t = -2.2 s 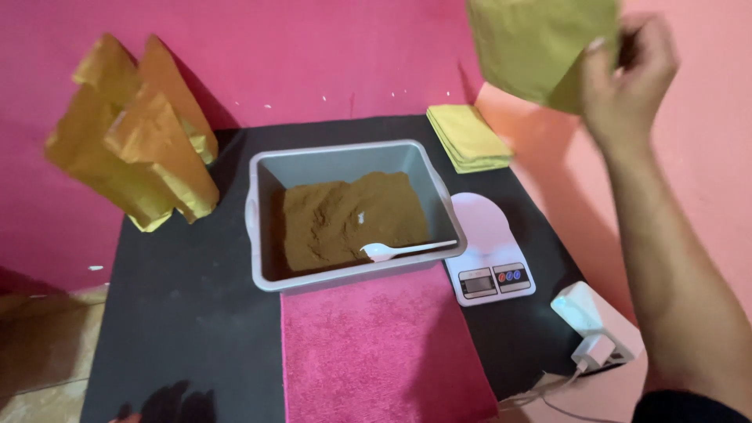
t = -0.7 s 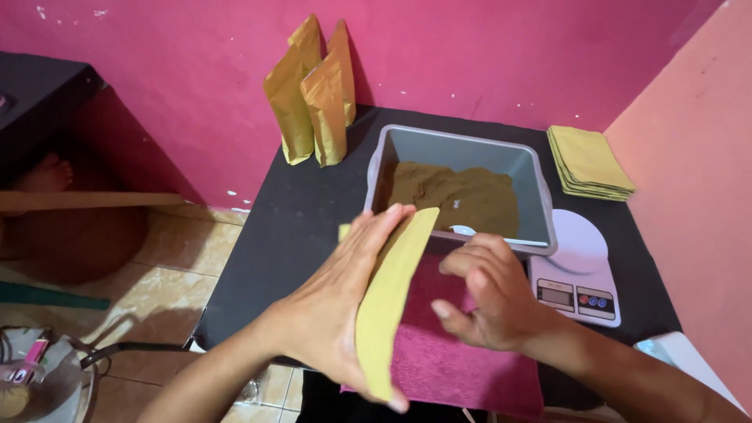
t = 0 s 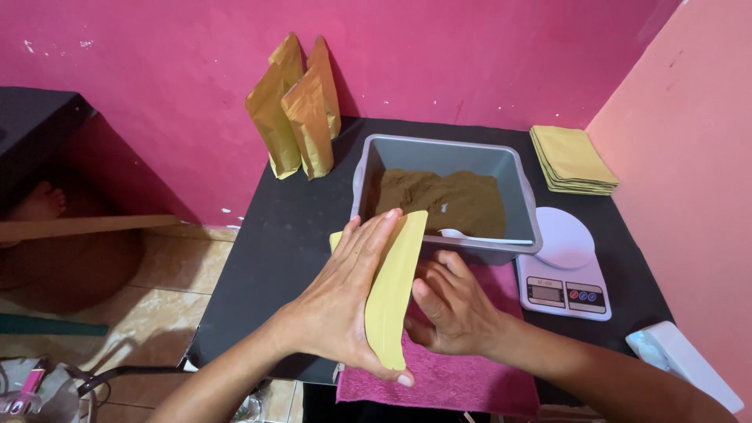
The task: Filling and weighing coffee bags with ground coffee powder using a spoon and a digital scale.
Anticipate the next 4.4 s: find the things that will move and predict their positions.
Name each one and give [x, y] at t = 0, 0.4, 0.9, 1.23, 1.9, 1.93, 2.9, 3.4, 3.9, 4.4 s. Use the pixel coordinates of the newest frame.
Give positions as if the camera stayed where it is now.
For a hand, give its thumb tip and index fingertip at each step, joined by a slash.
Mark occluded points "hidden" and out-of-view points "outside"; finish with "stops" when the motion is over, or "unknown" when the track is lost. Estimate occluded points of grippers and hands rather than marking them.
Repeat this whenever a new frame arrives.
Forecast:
yellow foil-lined pouch: [390, 288] [393, 284] [402, 294] [383, 354] [390, 359] [387, 359] [406, 327] [413, 263] [398, 291] [415, 256]
left hand: [404, 377]/[395, 218] [405, 371]/[392, 214] [409, 376]/[415, 228] [414, 304]/[431, 272] [369, 325]/[382, 317] [365, 324]/[378, 314] [379, 296]/[380, 298] [377, 349]/[397, 203] [332, 349]/[378, 240] [287, 293]/[289, 275]
right hand: [397, 314]/[414, 286] [399, 316]/[416, 283] [420, 291]/[423, 285] [430, 317]/[435, 298] [444, 337]/[434, 329] [448, 336]/[439, 328] [460, 327]/[446, 310] [476, 253]/[469, 246] [482, 282]/[471, 286] [490, 240]/[487, 251]

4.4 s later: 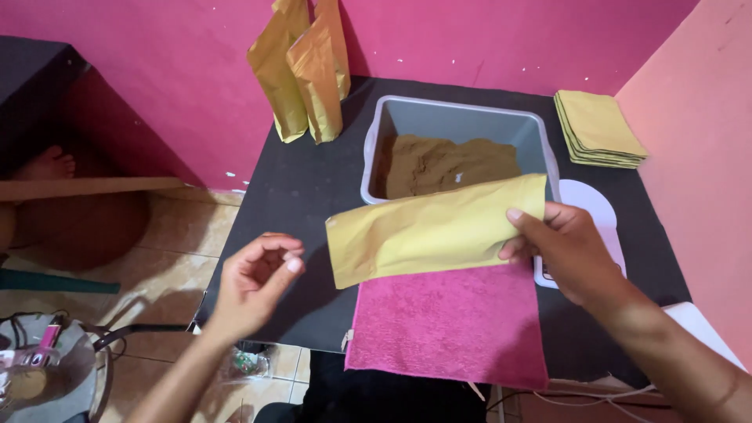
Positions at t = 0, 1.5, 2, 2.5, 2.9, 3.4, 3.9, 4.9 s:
yellow foil-lined pouch: [432, 230] [410, 276] [418, 269] [411, 275] [410, 276] [409, 275] [399, 279] [387, 239]
left hand: [297, 265]/[298, 247] [332, 308]/[333, 304] [328, 283]/[333, 288] [324, 294]/[322, 294] [308, 276]/[330, 283] [320, 283]/[329, 294] [388, 345]/[357, 225] [400, 292]/[417, 190]
right hand: [516, 216]/[511, 228] [505, 295]/[483, 284] [505, 290]/[488, 280] [488, 302]/[485, 279] [498, 332]/[474, 297] [503, 285]/[495, 302] [478, 297]/[477, 310] [533, 203]/[537, 202]

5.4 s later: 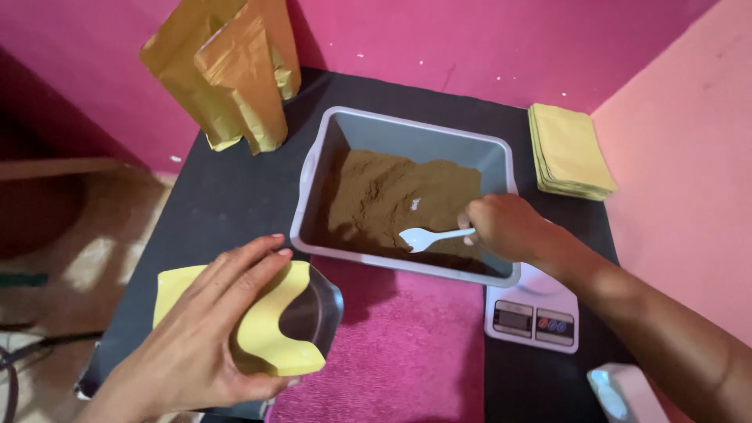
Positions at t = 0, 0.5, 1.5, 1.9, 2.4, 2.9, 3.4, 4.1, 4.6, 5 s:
yellow foil-lined pouch: [259, 320] [277, 295] [272, 286] [273, 273] [272, 270] [261, 266] [259, 274] [257, 268] [255, 251] [255, 225]
white plastic spoon: [441, 236] [447, 190] [424, 192] [414, 180] [443, 188] [459, 170] [421, 208] [444, 188] [428, 204] [429, 205]
left hand: [288, 378]/[284, 255] [283, 352]/[293, 226] [271, 345]/[297, 232] [279, 332]/[292, 220] [281, 329]/[290, 216] [280, 325]/[280, 214] [275, 331]/[278, 219] [274, 319]/[275, 214] [283, 308]/[286, 195] [283, 284]/[289, 172]
right hand: [476, 242]/[473, 236] [463, 185]/[475, 184] [438, 180]/[446, 176] [432, 176]/[438, 174] [448, 190]/[456, 192] [467, 174]/[472, 172] [439, 201]/[442, 201] [455, 186]/[462, 186] [434, 207]/[428, 199] [439, 208]/[435, 155]

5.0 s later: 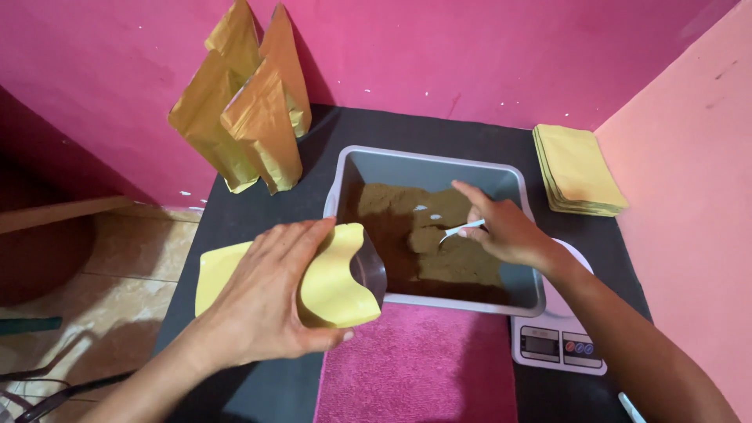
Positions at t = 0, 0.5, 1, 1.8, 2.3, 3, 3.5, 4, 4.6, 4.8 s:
yellow foil-lined pouch: [305, 280] [311, 310] [324, 282] [340, 278] [326, 296] [331, 294] [328, 288] stops
white plastic spoon: [454, 230] [462, 226] [487, 213] [443, 226] [441, 237] [472, 227] [475, 224] [476, 221] [432, 227] [406, 251]
left hand: [336, 336]/[333, 225] [355, 345]/[338, 231] [383, 312]/[366, 204] [390, 312]/[374, 200] [373, 331]/[351, 219] [383, 322]/[359, 214] [385, 313]/[359, 210] [383, 311]/[359, 209] [383, 316]/[356, 210] [378, 317]/[352, 210]
right hand: [465, 235]/[458, 183] [479, 230]/[470, 224] [505, 219]/[495, 211] [481, 225]/[468, 218] [453, 237]/[449, 231] [490, 231]/[482, 204] [493, 228]/[485, 221] [495, 226]/[487, 214] [448, 232]/[439, 226] [427, 250]/[416, 244]

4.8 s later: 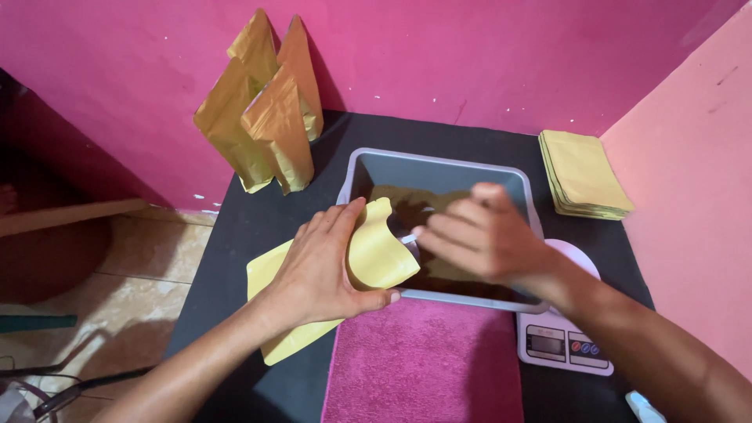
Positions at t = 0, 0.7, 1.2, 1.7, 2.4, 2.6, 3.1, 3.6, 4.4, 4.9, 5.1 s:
white plastic spoon: [411, 237] [460, 235] [467, 227] [473, 209] [474, 202] [459, 229] [455, 233] [471, 219] [438, 199] [425, 242] [456, 231]
right hand: [431, 236]/[421, 231] [470, 241]/[457, 200] [479, 234]/[472, 221] [491, 217]/[481, 206] [489, 205]/[489, 204] [471, 229]/[471, 227] [466, 235]/[458, 224] [489, 227]/[482, 218] [468, 205]/[462, 200] [437, 243]/[449, 251] [471, 226]/[479, 232]

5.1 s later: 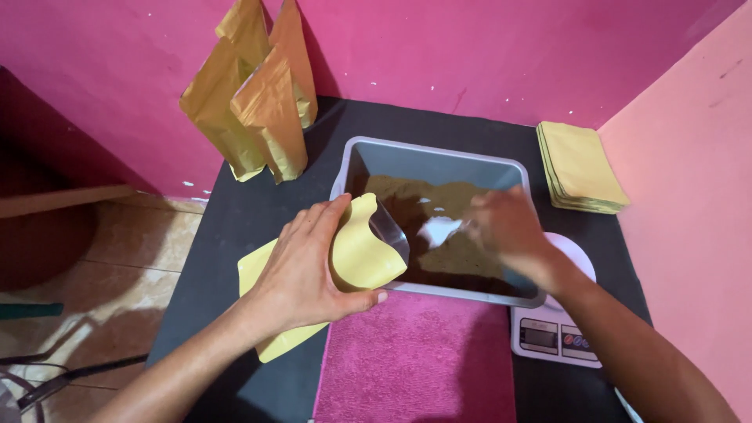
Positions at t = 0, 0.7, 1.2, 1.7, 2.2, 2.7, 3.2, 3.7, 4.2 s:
white plastic spoon: [452, 226] [454, 217] [462, 210] [440, 243] [435, 251] [436, 251] [449, 242] [457, 222] [457, 203]
right hand: [468, 221]/[476, 227] [464, 213]/[466, 223] [473, 211]/[480, 217] [455, 242]/[462, 242] [455, 243]/[464, 249] [452, 243]/[465, 249] [456, 247]/[438, 217] [470, 227]/[458, 214] [474, 209]/[463, 200]

